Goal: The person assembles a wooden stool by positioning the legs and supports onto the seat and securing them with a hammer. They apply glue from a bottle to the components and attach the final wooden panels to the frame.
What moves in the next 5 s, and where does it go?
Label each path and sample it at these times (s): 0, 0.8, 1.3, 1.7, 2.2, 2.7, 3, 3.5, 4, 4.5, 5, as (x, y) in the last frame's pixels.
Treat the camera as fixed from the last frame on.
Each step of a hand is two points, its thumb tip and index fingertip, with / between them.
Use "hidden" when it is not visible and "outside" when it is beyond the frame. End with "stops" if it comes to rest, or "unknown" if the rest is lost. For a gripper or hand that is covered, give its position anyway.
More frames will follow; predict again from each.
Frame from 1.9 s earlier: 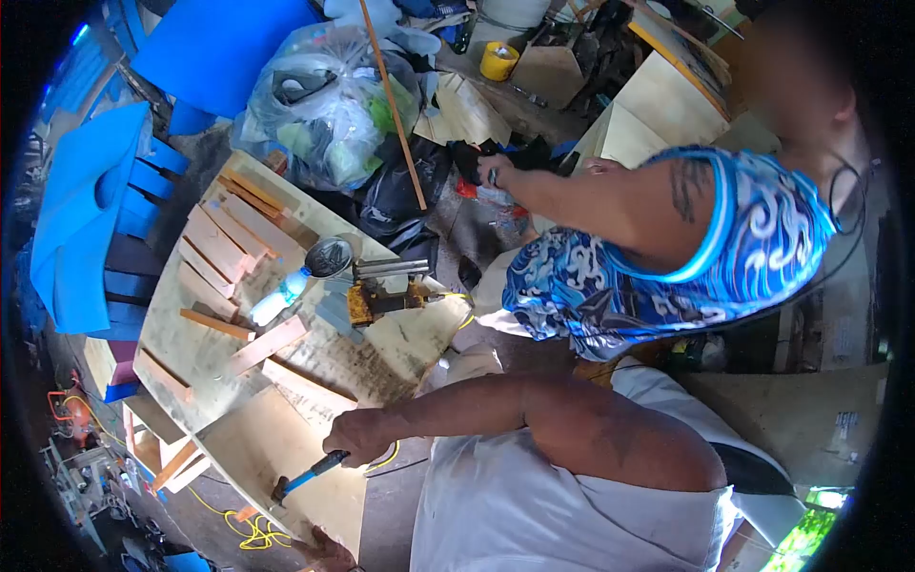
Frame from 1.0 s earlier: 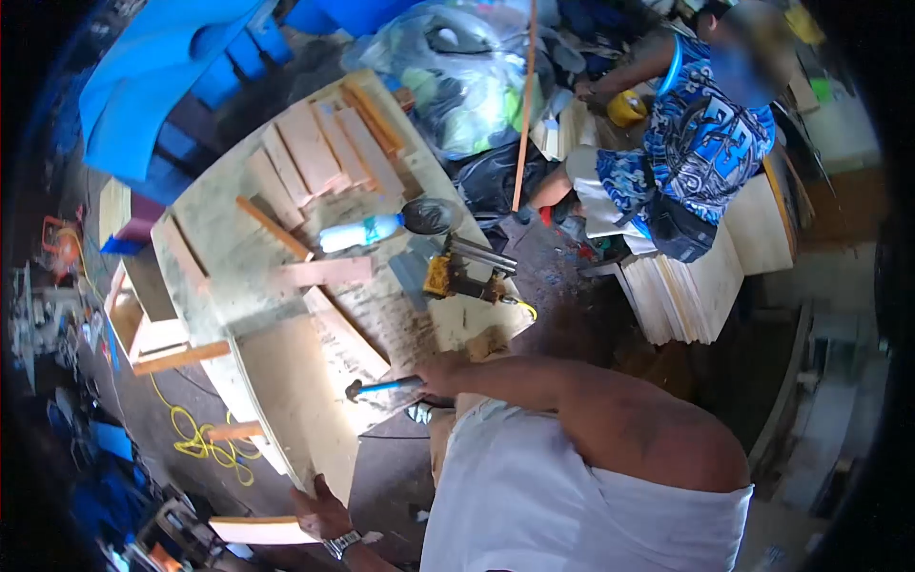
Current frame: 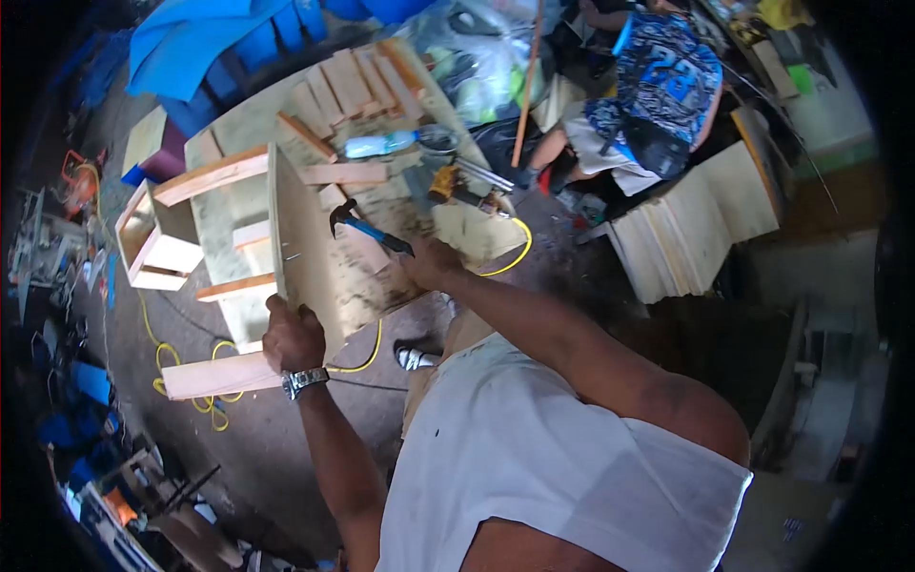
blue-handled claw hammer: (372, 232) (341, 251) (334, 246) (352, 246) (378, 263) (337, 237) (324, 231) (359, 248) (362, 248) (403, 246) (435, 227)
wooden stool frame (plywood panel with legs): (283, 257) (273, 225) (277, 234) (271, 249) (279, 264) (279, 253) (276, 242) (279, 248) (280, 257) (282, 249) (275, 264)
left hand: (302, 309)/(283, 304) (291, 321)/(279, 312) (288, 317)/(279, 313) (292, 310)/(279, 311) (294, 306)/(277, 305) (295, 304)/(281, 304) (291, 307)/(281, 309) (289, 307)/(275, 308) (297, 308)/(281, 305) (303, 306)/(281, 307) (258, 312)/(235, 319)
right hand: (399, 256)/(412, 248) (378, 255)/(389, 238) (375, 250)/(382, 228) (393, 244)/(401, 228) (411, 262)/(417, 250) (382, 226)/(388, 215) (361, 219)/(372, 204) (389, 262)/(393, 250) (406, 241)/(403, 228) (432, 255)/(438, 246) (477, 238)/(464, 224)

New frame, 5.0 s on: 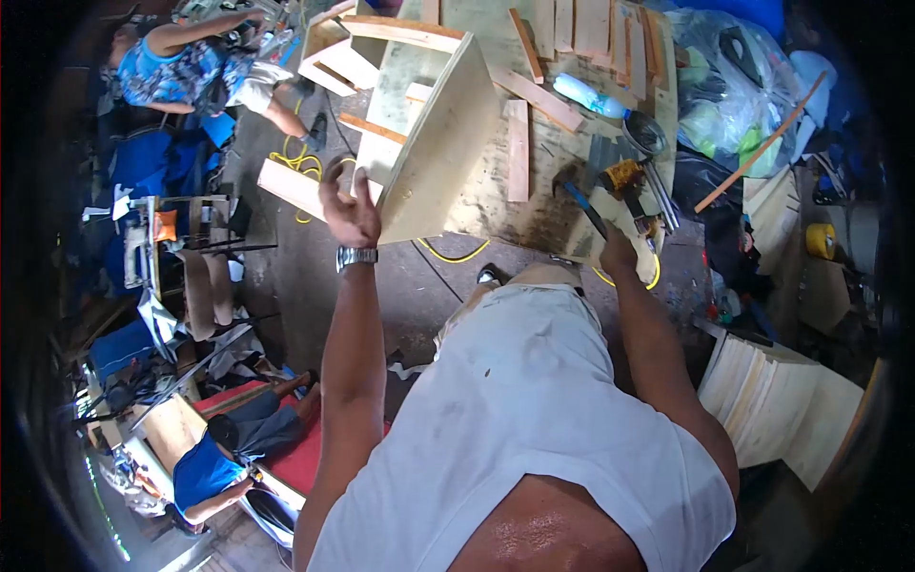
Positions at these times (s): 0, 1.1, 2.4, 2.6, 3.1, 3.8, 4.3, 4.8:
wooden stool frame (plywood panel with legs): (422, 136) (440, 135) (431, 151) stops
plastic glue bottle with blue cap: (589, 96) (589, 96) (589, 96) (589, 96) (574, 90) outside (304, 95) (258, 178)
left hand: (360, 173)/(340, 165) (271, 126)/(276, 134) (344, 228)/(330, 221) (369, 315)/(361, 319) (426, 420)/(421, 424) (400, 345)/(402, 347) (380, 370)/(386, 374) (395, 375)/(400, 376)
right hand: (609, 246)/(608, 224) (439, 32)/(462, 20) (539, 227)/(552, 202) (577, 156)/(583, 139) (576, 109)/(594, 89) outside (296, 129)/(307, 95) (262, 205)/(257, 181)

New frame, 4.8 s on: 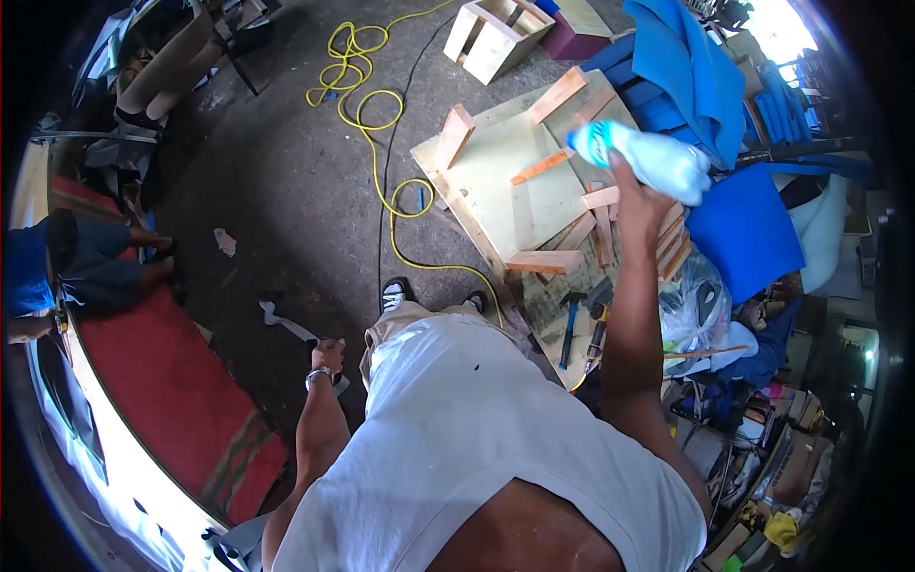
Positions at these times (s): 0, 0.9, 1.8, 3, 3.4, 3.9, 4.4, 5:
plastic glue bottle with blue cap: (642, 157) (495, 50) (489, 82) (515, 109) (493, 100) (507, 107) (493, 100) (626, 214)
left hand: (342, 339)/(341, 341) (351, 398)/(350, 395) (343, 386)/(341, 384) (332, 385)/(330, 384) (330, 395)/(331, 397) (329, 393)/(330, 394) (333, 398)/(334, 399) (312, 357)/(312, 358)
right hand: (604, 158)/(617, 140) (481, 53)/(493, 41) (465, 100)/(472, 87) (489, 114)/(505, 93) (469, 106)/(484, 88) (483, 113)/(498, 93) (477, 104)/(489, 96) (590, 205)/(609, 195)

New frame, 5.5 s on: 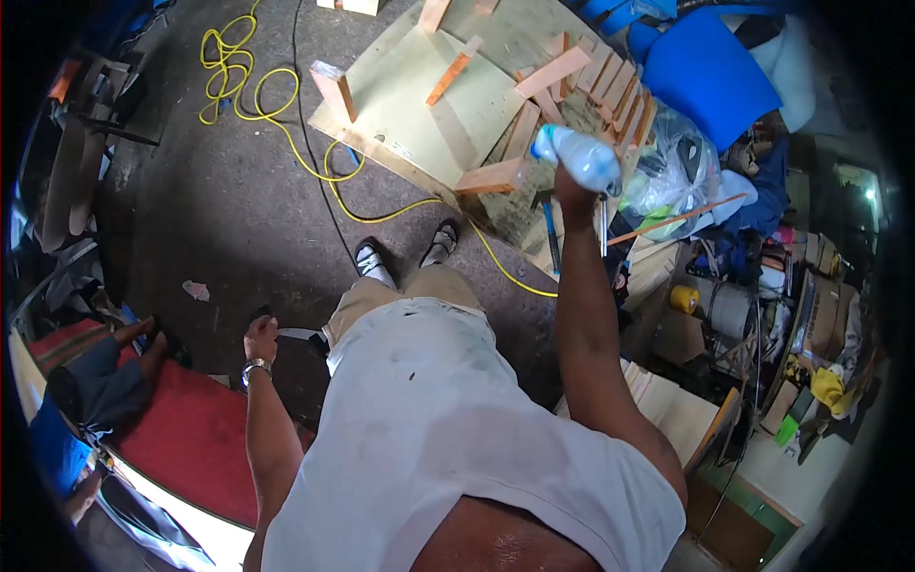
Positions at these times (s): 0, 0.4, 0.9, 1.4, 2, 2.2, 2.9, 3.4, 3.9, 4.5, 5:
plastic glue bottle with blue cap: (578, 156) (582, 167) (571, 179) (622, 120) (616, 36) (614, 36) (613, 31) (635, 43) (532, 25) (502, 44) outside
left hand: (271, 320)/(270, 320) (290, 338)/(291, 342) (286, 346)/(288, 347) (316, 335)/(316, 335) (402, 365)/(397, 366) (398, 358)/(393, 358) (398, 347)/(391, 348) (412, 336)/(409, 337) (413, 349)/(408, 352) (431, 354)/(426, 357) (433, 372)/(429, 373)
right hand: (561, 157)/(562, 150) (560, 152)/(563, 157) (559, 168)/(557, 163) (602, 112)/(616, 107) (601, 31)/(612, 27) (606, 32)/(612, 29) (598, 31)/(607, 26) (619, 40)/(627, 35) (520, 21)/(521, 10) (492, 27)/(493, 16) outside

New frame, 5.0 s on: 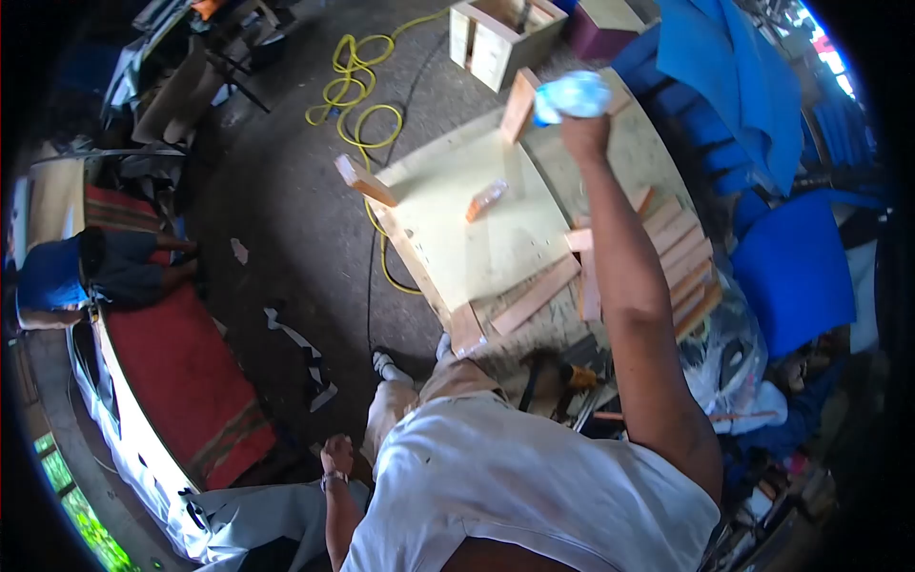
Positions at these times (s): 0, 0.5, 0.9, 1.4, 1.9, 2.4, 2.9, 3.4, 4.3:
plastic glue bottle with blue cap: (572, 97) (564, 67) (563, 57) (572, 59) (561, 58) (548, 43) (583, 144) (551, 409) (606, 322)
left hand: (347, 443)/(346, 441) (369, 484)/(368, 484) (375, 487)/(374, 486) (370, 483)/(370, 482) (367, 485)/(365, 479) (348, 472)/(349, 471) (331, 441)/(327, 436) (275, 323)/(276, 321) (336, 421)/(332, 413)
right hand: (552, 105)/(563, 97) (553, 63)/(563, 65) (543, 61)/(558, 57) (544, 58)/(557, 55) (561, 57)/(566, 48) (538, 50)/(548, 48) (572, 167)/(590, 169) (548, 421)/(544, 420) (568, 383)/(570, 381)

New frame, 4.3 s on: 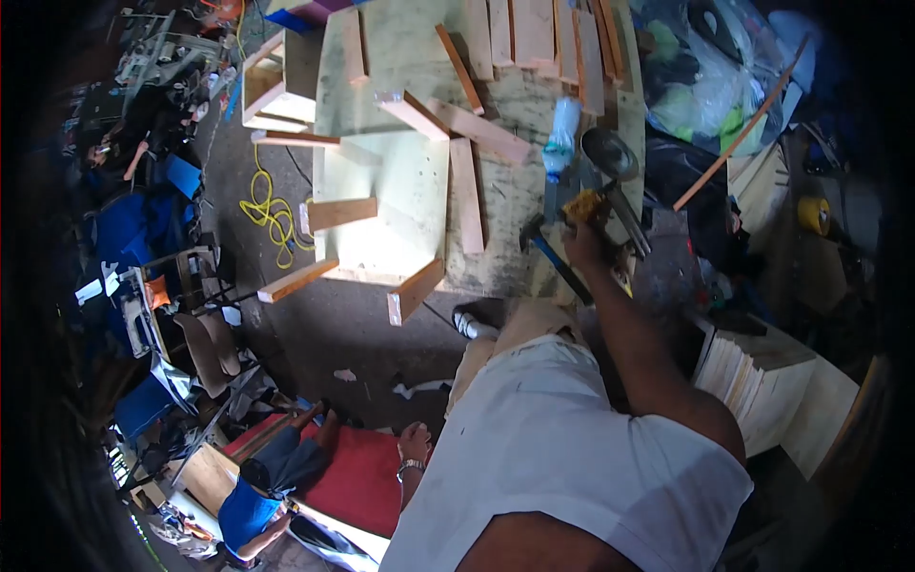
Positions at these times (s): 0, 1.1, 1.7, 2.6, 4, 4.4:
square plywood panel: hidden hidden hidden hidden (730, 394) (668, 331)
left hand: (426, 429)/(424, 425) (422, 407)/(423, 397) (519, 423)/(515, 417) (557, 459)/(548, 456) (450, 454)/(447, 453) (433, 444)/(434, 439)
right hand: (564, 228)/(568, 223) (665, 410)/(663, 403) (738, 425)/(739, 427) (766, 378)/(779, 376) (710, 442)/(731, 446) (666, 398)/(701, 394)

